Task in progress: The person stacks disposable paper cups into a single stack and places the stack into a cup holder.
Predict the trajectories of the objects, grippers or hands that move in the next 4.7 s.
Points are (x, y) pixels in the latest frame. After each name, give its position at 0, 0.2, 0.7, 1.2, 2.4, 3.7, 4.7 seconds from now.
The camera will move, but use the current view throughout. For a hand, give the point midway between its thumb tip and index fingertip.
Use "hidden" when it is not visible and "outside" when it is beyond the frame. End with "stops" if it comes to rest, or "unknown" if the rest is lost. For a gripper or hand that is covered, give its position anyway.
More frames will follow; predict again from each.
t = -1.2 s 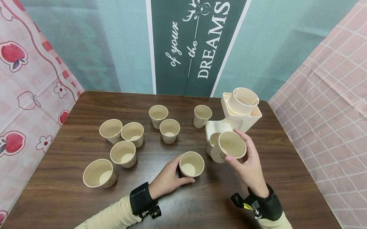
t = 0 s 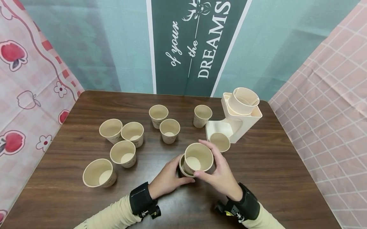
beige paper cup: (198, 158) (196, 160) (193, 161) (192, 163) (192, 164) (192, 165) hidden
right hand: (200, 157) (197, 158) (195, 161) (194, 163) (194, 163) (202, 158) (229, 142)

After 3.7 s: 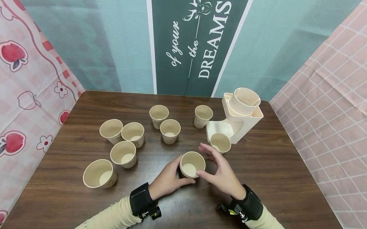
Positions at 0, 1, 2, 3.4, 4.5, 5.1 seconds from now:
right hand: (203, 159) (230, 142) (226, 142) stops

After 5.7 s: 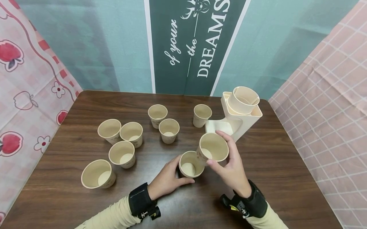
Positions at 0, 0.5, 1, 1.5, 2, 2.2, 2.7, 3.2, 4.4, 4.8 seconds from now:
beige paper cup: (213, 148) (204, 153) (199, 155) (198, 158) (196, 159) (195, 160) (193, 162) stops
right hand: (215, 147) (206, 151) (202, 153) (200, 156) (198, 159) (197, 160) (195, 163) stops

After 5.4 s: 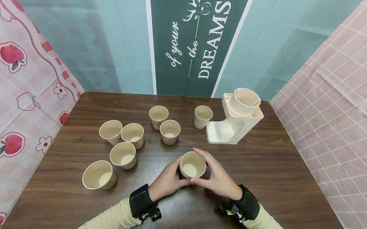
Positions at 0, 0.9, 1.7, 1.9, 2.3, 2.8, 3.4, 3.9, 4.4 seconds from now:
beige paper cup: (202, 117) (202, 117) (202, 117) (202, 117) (202, 117) (202, 117) (203, 119) (202, 120) (204, 125)
right hand: (195, 166) (213, 132) (211, 111) (210, 111) (209, 112) (207, 112) (209, 112) (208, 112) (210, 118)

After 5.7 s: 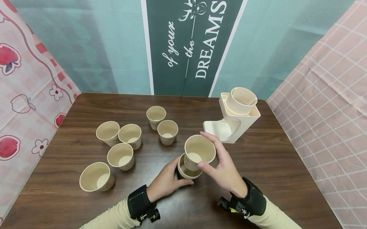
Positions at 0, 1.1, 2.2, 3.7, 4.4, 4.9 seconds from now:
beige paper cup: (199, 152) (194, 161) (191, 165) (191, 166) (194, 162) (195, 161)
right hand: (203, 147) (197, 159) (194, 164) (194, 167) (196, 163) (197, 163)

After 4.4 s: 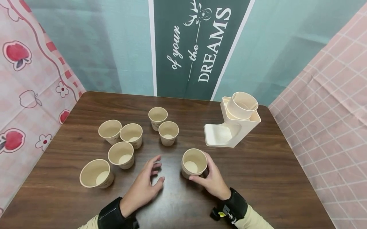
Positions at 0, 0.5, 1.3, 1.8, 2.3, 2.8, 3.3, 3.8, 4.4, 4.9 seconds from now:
beige paper cup: (169, 133) (169, 133) (169, 132) (169, 132) (169, 133) (169, 134) (169, 133) (174, 132) (180, 132) (193, 138)
left hand: (166, 168) (164, 148) (173, 128) (173, 130) (172, 130) (173, 132) (174, 131) (179, 130) (186, 130) (200, 136)

